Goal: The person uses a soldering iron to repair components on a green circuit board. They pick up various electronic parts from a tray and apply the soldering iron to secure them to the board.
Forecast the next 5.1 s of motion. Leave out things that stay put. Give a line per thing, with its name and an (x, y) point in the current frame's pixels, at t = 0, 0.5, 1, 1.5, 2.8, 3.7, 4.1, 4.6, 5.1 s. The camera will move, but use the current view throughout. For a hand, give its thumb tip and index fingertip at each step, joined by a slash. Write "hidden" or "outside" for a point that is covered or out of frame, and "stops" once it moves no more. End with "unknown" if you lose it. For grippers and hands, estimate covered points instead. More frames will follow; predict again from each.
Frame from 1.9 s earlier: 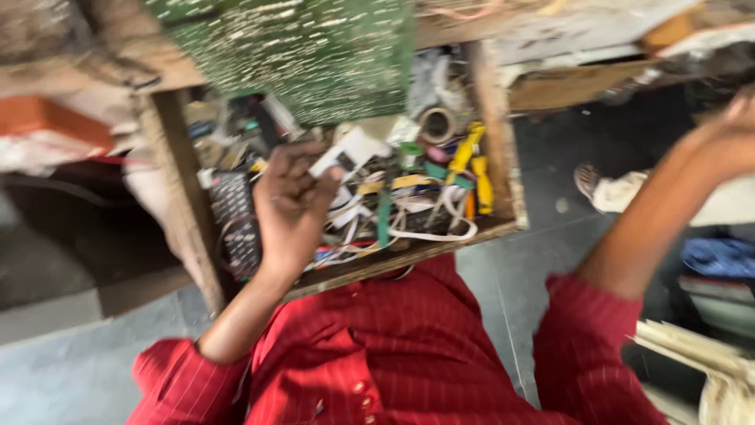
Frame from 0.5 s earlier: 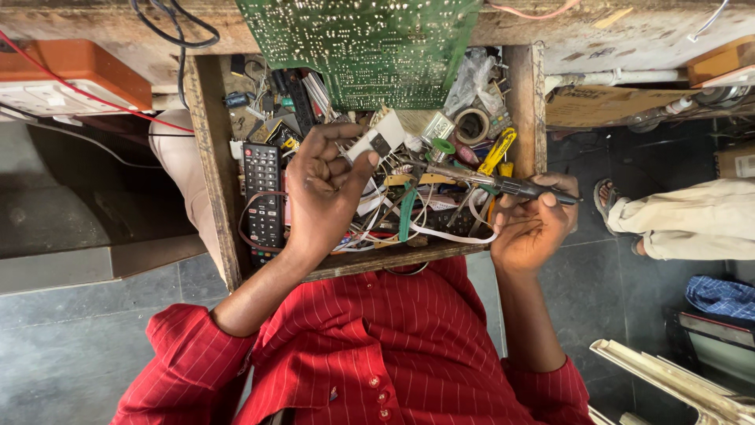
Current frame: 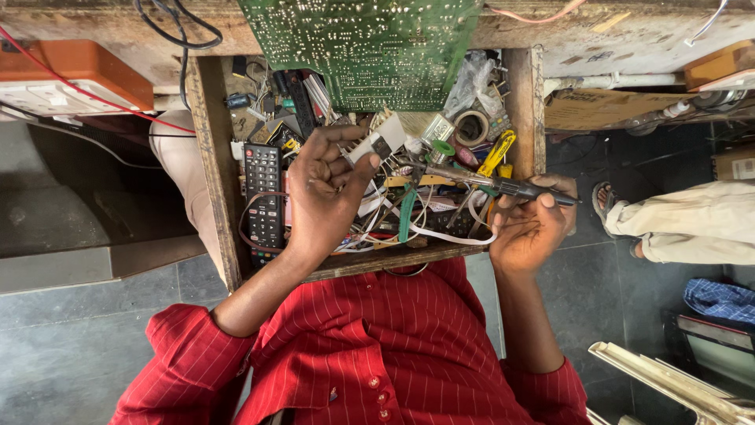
black-handled soldering iron: (495, 184) (495, 184) (496, 184) (495, 186) (493, 188) (493, 187) (494, 187) (522, 165) (493, 151)
silver heat sink with transistor: (377, 141) (377, 140) (379, 142) (380, 143) (380, 146) (379, 142) (378, 142) (372, 140) (402, 167)
left hand: (374, 157)/(362, 132) (374, 156)/(360, 130) (376, 160)/(363, 132) (377, 161)/(364, 134) (378, 162)/(366, 137) (377, 158)/(364, 134) (376, 159)/(364, 133) (365, 154)/(352, 130) (392, 184)/(379, 155)
right hand: (551, 197)/(543, 181) (552, 197)/(542, 184) (553, 195)/(544, 181) (551, 197)/(542, 183) (546, 202)/(539, 187) (551, 200)/(539, 189) (552, 200)/(540, 188) (569, 212)/(570, 188) (437, 212)/(479, 181)

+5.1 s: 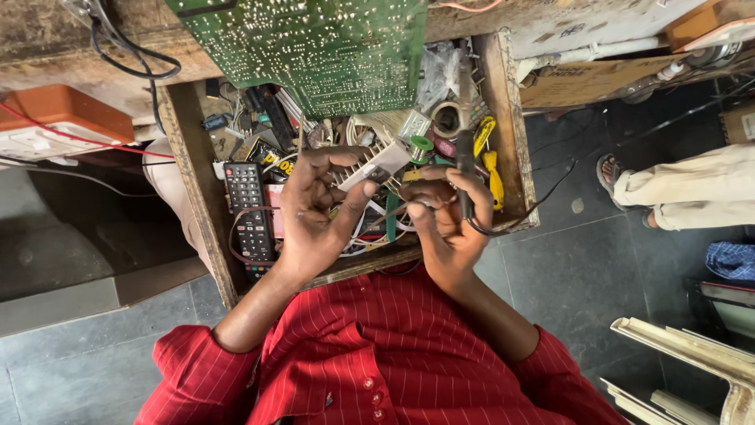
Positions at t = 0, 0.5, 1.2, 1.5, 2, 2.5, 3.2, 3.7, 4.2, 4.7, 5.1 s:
black-handled soldering iron: (465, 142) (460, 137) (474, 181) (473, 178) (517, 151) (549, 119) (538, 122) (535, 118) (531, 116) (524, 109) (524, 105)
silver heat sink with transistor: (375, 168) (379, 165) (376, 170) (382, 167) (391, 173) (430, 149) (433, 155) (430, 156) (426, 152) stops
thin tan wire: (399, 195) (400, 194) (403, 199) (404, 198) (421, 196) (418, 188) (420, 190) (417, 187) (412, 182) stops
left hand: (368, 186)/(351, 159) (372, 184)/(353, 157) (372, 188)/(358, 162) (374, 185)/(366, 162) (376, 189)/(374, 167) (419, 205)/(395, 164) (414, 202)/(414, 202) (414, 199)/(410, 202) (409, 193)/(411, 192) (406, 193)/(404, 200) (407, 193)/(403, 202)
right hand: (418, 209)/(454, 173) (409, 206)/(451, 177) (411, 214)/(435, 225) (410, 218)/(429, 223) (438, 204)/(471, 195) (445, 167)/(504, 153) (449, 169)/(503, 157) (445, 172)/(498, 159) (442, 173)/(494, 156) (440, 172)/(490, 152) (441, 171)/(488, 148)

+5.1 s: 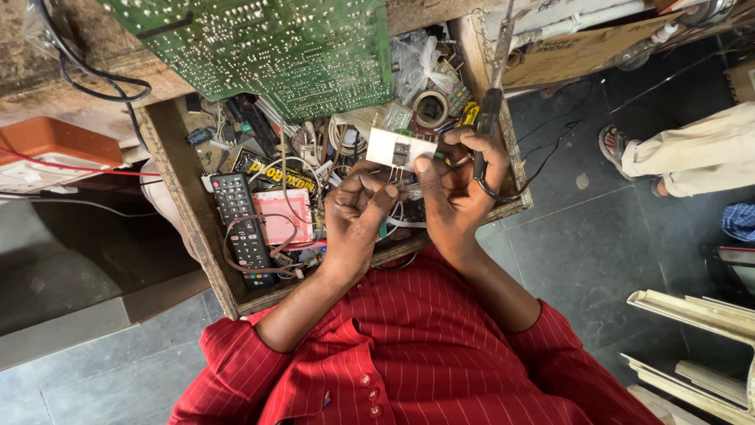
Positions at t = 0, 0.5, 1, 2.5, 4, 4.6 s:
black-handled soldering iron: (494, 92) (488, 91) (491, 94) outside (591, 154) (503, 193)
right hand: (421, 167)/(464, 139) (419, 167)/(460, 140) (417, 170)/(460, 143) (719, 6)/outside (684, 186)/(654, 152) (579, 199)/(543, 192)

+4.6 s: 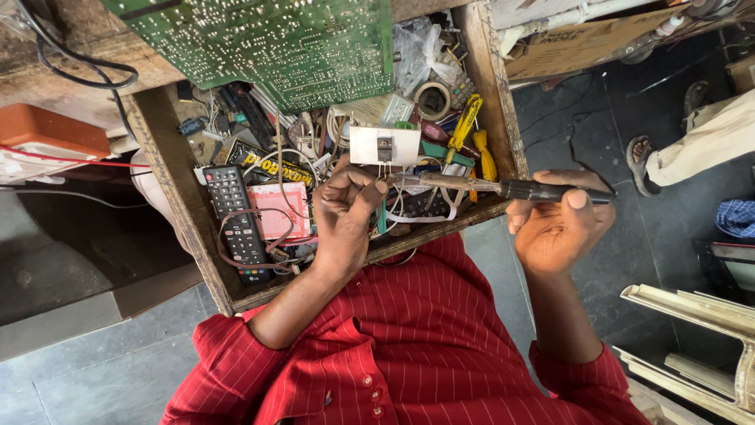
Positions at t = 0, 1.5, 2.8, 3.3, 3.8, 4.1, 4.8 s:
black-handled soldering iron: (501, 188) outside hidden hidden hidden hidden hidden
silver heat sink with transistor: (385, 146) (374, 152) (408, 151) (435, 129) (444, 126) (445, 125) (441, 118)
thin tan wire: (383, 176) (375, 180) (396, 180) (403, 173) stops
left hand: (381, 187)/(375, 194) (367, 190)/(365, 199) (376, 187)/(382, 188) (399, 191)/(400, 180) (397, 188)/(389, 181) (393, 188)/(395, 181) (392, 182)/(407, 187)
right hand: (578, 195)/(542, 187) outside (421, 182)/(431, 129) (443, 163)/(464, 119) (450, 168)/(479, 124) (453, 166)/(481, 121) (451, 153)/(477, 110)

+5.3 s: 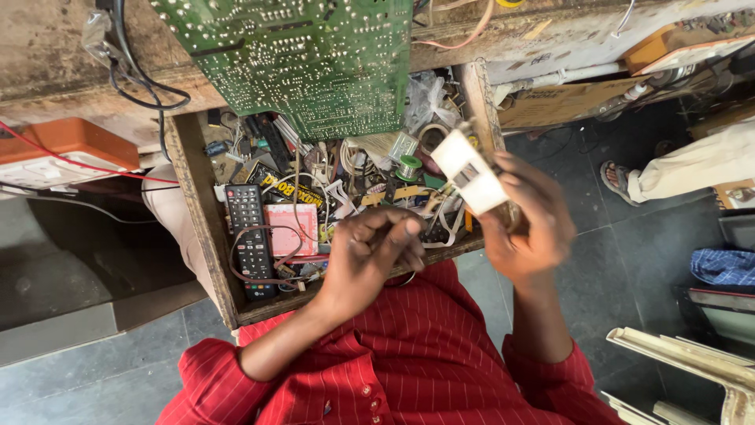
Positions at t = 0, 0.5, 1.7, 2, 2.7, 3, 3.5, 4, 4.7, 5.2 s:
silver heat sink with transistor: (470, 172) (500, 176) (729, 73) (690, 73) (616, 73) (691, 67) (754, 39) outside (719, 103) (600, 112)
thin tan wire: (429, 215) (443, 228) (446, 190) (480, 201) (426, 210) (422, 198) (450, 168) (454, 169) (499, 202) (462, 214)
left hand: (412, 226)/(423, 229) (425, 239)/(436, 242) (425, 202)/(432, 189) (453, 212)/(464, 204) (412, 230)/(424, 224) (409, 231)/(424, 219) (344, 244)/(362, 209) (336, 248)/(344, 229) (363, 230)/(370, 195) (380, 247)/(404, 215)
right hand: (475, 209)/(508, 180) (489, 204)/(542, 182) (666, 114)/(699, 123) (734, 195)/(721, 206) (571, 99)/(653, 60) (641, 94)/(712, 78) (684, 79)/outside (680, 85)/outside (706, 150)/(699, 137) unknown

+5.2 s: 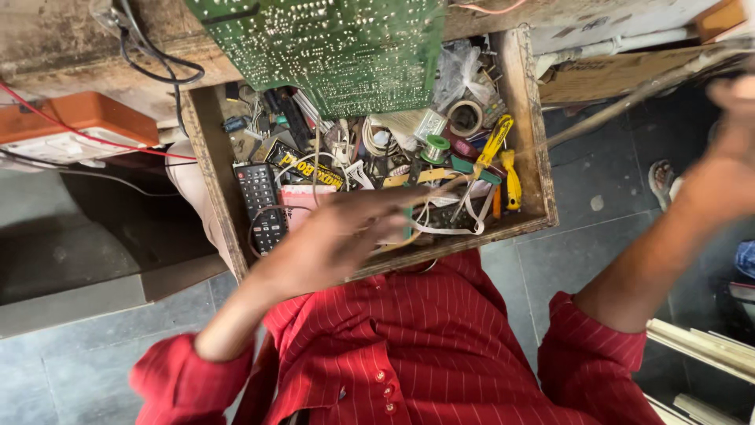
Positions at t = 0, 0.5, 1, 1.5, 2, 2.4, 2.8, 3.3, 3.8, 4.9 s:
silver heat sink with transistor: (654, 88) (516, 96) (498, 101) (486, 104) stops
thin tan wire: (484, 200) (440, 212) (380, 230) (381, 199) (416, 138) (414, 139) (415, 138) (415, 128) (413, 131) (338, 162)
left hand: (393, 230)/(422, 198) (350, 215)/(357, 189) (329, 225)/(340, 202) (361, 196)/(362, 184) (408, 137)/(414, 123) (407, 139)/(410, 122) (399, 130)/(418, 116) (413, 145)/(416, 133) (410, 141)/(411, 137) (330, 136)/(325, 141)

